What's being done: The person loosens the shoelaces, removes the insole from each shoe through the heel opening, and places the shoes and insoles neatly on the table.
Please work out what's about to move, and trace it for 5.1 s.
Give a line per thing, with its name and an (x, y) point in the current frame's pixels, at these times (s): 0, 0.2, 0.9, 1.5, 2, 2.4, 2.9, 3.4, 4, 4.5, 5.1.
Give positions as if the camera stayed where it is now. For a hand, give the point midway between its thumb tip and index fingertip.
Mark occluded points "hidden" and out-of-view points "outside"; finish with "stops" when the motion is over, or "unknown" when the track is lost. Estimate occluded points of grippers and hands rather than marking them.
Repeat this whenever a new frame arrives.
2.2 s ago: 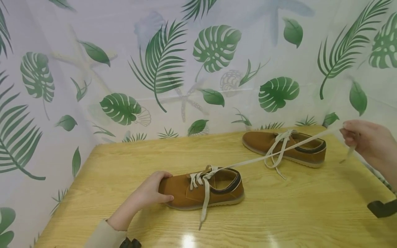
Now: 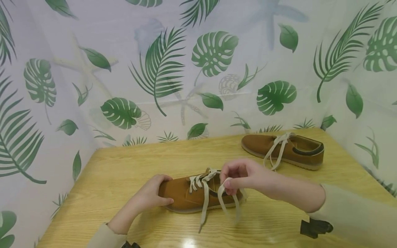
cream flat shoelace: (210, 176) (209, 177) (210, 176) (207, 179) (208, 178) (208, 177) (207, 177) (207, 178) (207, 178) (207, 181) (208, 185)
right hand: (228, 180) (224, 188) (220, 202) (220, 185) (221, 171) (219, 167) (217, 167) (215, 171) (215, 169) (215, 175) (214, 177)

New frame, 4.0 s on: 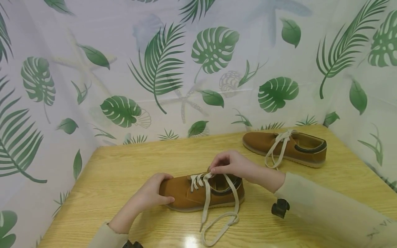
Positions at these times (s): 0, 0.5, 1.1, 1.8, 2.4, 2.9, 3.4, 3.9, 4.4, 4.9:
cream flat shoelace: (207, 177) (208, 180) (209, 184) (212, 188) (217, 190) (218, 192) (219, 192) (217, 186) (218, 189) (218, 193)
right hand: (216, 167) (215, 174) (214, 176) (214, 176) (211, 175) (213, 175) (215, 172) (214, 169) (214, 176) (214, 175)

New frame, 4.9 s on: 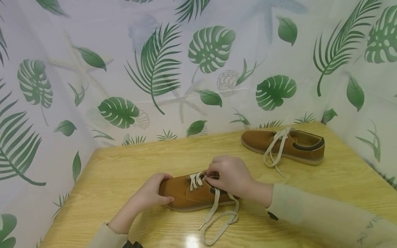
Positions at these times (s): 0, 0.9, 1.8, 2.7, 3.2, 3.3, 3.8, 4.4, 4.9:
cream flat shoelace: (217, 192) (212, 182) (214, 185) (214, 183) (212, 177) (212, 176) (213, 175) stops
right hand: (213, 174) (216, 169) (215, 171) (216, 168) (215, 164) (216, 163) (218, 163) (214, 163) (215, 160)

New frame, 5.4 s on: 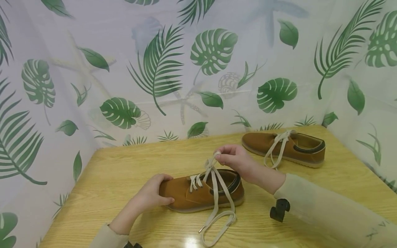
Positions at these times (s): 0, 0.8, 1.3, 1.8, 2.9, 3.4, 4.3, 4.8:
right hand: (221, 154) (223, 152) (224, 147) (231, 138) (242, 126) (250, 128) (261, 137) (271, 129)

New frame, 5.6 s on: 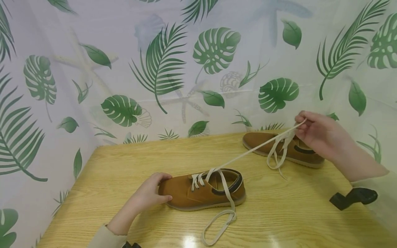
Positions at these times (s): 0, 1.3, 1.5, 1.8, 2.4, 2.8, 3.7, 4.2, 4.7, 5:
cream flat shoelace: (218, 169) (221, 172) (220, 174) (224, 182) (228, 188) (231, 187) (224, 190) (217, 200) (215, 215) (218, 225)
right hand: (300, 116) (285, 112) (275, 118) (263, 129) (246, 156) (234, 168) (220, 196) (219, 203) (222, 212) (223, 215)

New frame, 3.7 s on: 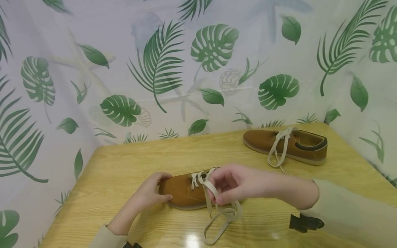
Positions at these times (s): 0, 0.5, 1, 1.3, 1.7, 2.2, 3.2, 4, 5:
cream flat shoelace: (214, 192) (211, 201) (211, 215) (214, 225) (216, 222) (229, 203) stops
right hand: (219, 195) (219, 202) (222, 210) (223, 214) (224, 211) (229, 197) (233, 168) (232, 172) (226, 175)

